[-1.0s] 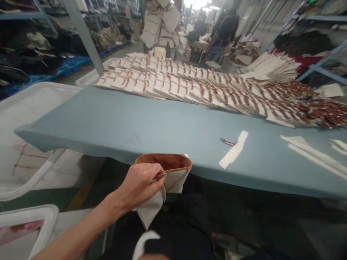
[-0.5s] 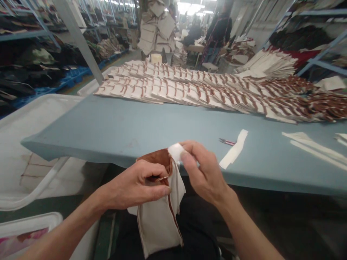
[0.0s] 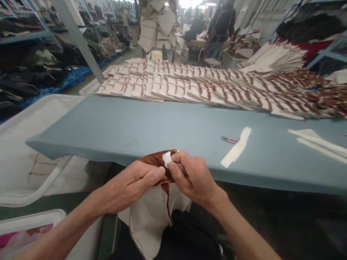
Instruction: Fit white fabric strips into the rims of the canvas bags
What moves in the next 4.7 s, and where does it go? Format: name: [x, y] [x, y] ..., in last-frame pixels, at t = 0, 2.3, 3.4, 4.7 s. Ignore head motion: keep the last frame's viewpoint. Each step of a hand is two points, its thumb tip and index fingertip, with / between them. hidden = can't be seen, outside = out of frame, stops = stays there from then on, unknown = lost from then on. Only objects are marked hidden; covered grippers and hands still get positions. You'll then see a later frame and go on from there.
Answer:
white fabric strip: [168, 159] [147, 148] [185, 160] [155, 162]
left hand: [167, 173]/[165, 196] [82, 152]/[88, 153] [184, 163]/[186, 167] [155, 162]/[150, 167]
right hand: [170, 162]/[169, 169] [150, 141]/[154, 154] [185, 152]/[183, 162] [156, 158]/[162, 167]

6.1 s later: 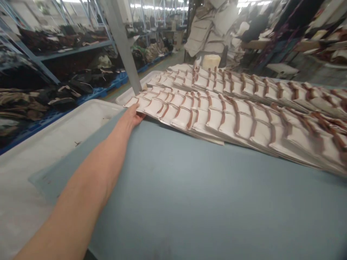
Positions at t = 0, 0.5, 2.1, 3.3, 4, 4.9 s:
canvas bag with brown lining: [141, 103] [134, 131] [161, 252] hidden hidden hidden
stack of canvas bags: [172, 110] [173, 124] [196, 215] stops
left hand: [138, 98]/[140, 100] [151, 134]/[149, 131] [78, 246]/[90, 224] unknown

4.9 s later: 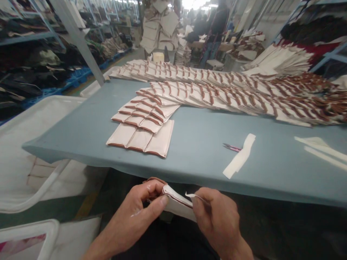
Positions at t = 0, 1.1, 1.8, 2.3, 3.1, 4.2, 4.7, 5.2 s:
white fabric strip: [192, 196] [192, 195] [191, 191] [193, 191] [192, 205] [185, 194] [186, 203] [185, 207]
canvas bag with brown lining: [175, 204] [172, 218] [173, 219] [173, 216] [171, 211] [176, 219] [173, 220] [170, 221]
left hand: [167, 195]/[171, 204] [167, 191]/[170, 208] [171, 199]/[172, 210] [171, 196]/[173, 207] [172, 197]/[180, 207] [169, 196]/[172, 208] [171, 193]/[169, 210] [171, 193]/[166, 211]
right hand: [193, 194]/[192, 204] [172, 204]/[188, 203] [170, 195]/[184, 204] [173, 193]/[183, 203] [178, 197]/[179, 197] [171, 195]/[179, 197] [179, 206]/[181, 203] [177, 212]/[179, 212]

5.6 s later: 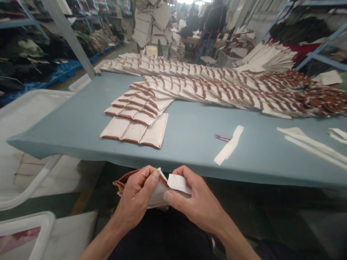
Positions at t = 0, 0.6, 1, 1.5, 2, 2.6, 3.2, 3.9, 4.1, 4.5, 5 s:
white fabric strip: [178, 183] [173, 182] [171, 181] [173, 179] [174, 179] [174, 178] [173, 178] [173, 179] [173, 180] [174, 181] [172, 192]
canvas bag with brown lining: [155, 192] [161, 187] [158, 188] [159, 189] [159, 188] [161, 193] [162, 193] [161, 195] [163, 195] [161, 191] [160, 192]
left hand: [161, 172]/[160, 189] [165, 169]/[164, 188] [162, 169]/[157, 189] [162, 171]/[153, 190] [162, 172]/[154, 190] [163, 172]/[158, 190] [168, 180]/[167, 185] [167, 179]/[168, 185] [168, 181]/[169, 187] [163, 183]/[170, 186] [160, 184]/[169, 190]
right hand: [169, 192]/[175, 187] [174, 178]/[174, 190] [171, 174]/[170, 182] [167, 176]/[170, 182] [168, 175]/[170, 181] [168, 173]/[172, 180] [168, 174]/[171, 180] [168, 176]/[172, 183] [168, 177]/[172, 183] [167, 180]/[172, 184] [163, 182]/[170, 183]

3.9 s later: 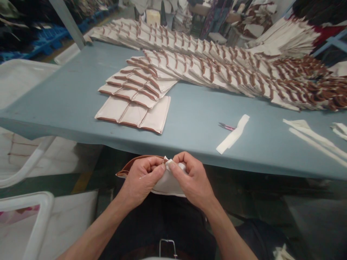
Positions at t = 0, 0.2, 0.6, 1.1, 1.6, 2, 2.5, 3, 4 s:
white fabric strip: [175, 166] [176, 167] [177, 169] [175, 179] [179, 186] [197, 203] [198, 202] [194, 202] [185, 190]
canvas bag with brown lining: [163, 181] [164, 182] [163, 178] [162, 179] [165, 193] [169, 193] [177, 192] [181, 195] [177, 190]
left hand: [170, 166]/[170, 172] [170, 168]/[171, 174] [166, 170]/[172, 173] [162, 171]/[171, 177] [164, 174]/[168, 182] [175, 178]/[178, 186] [176, 185]/[173, 189] [171, 175]/[173, 183] [171, 187]/[169, 202]
right hand: [170, 163]/[174, 170] [171, 164]/[174, 170] [169, 167]/[175, 171] [165, 169]/[172, 170] [165, 164]/[169, 173] [182, 181]/[174, 156] [181, 178]/[186, 178] [179, 185]/[186, 188] [178, 181]/[181, 186]

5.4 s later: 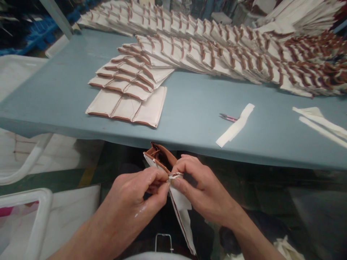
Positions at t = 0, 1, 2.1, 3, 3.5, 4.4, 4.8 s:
white fabric strip: [181, 196] [181, 193] [177, 183] [180, 187] [184, 185] [177, 190] [176, 194]
canvas bag with brown lining: [172, 191] [173, 189] [173, 190] [175, 191] [174, 191] [171, 193] [169, 200]
left hand: [164, 182]/[169, 189] [163, 181]/[168, 189] [161, 176]/[163, 188] [172, 172]/[164, 177] [168, 158]/[170, 175] [163, 180]/[162, 188] [168, 176]/[160, 187]
right hand: [172, 177]/[176, 184] [173, 177]/[177, 186] [172, 176]/[172, 180] [176, 178]/[178, 186] [178, 171]/[182, 176] [173, 178]/[176, 181] [171, 178]/[178, 183]

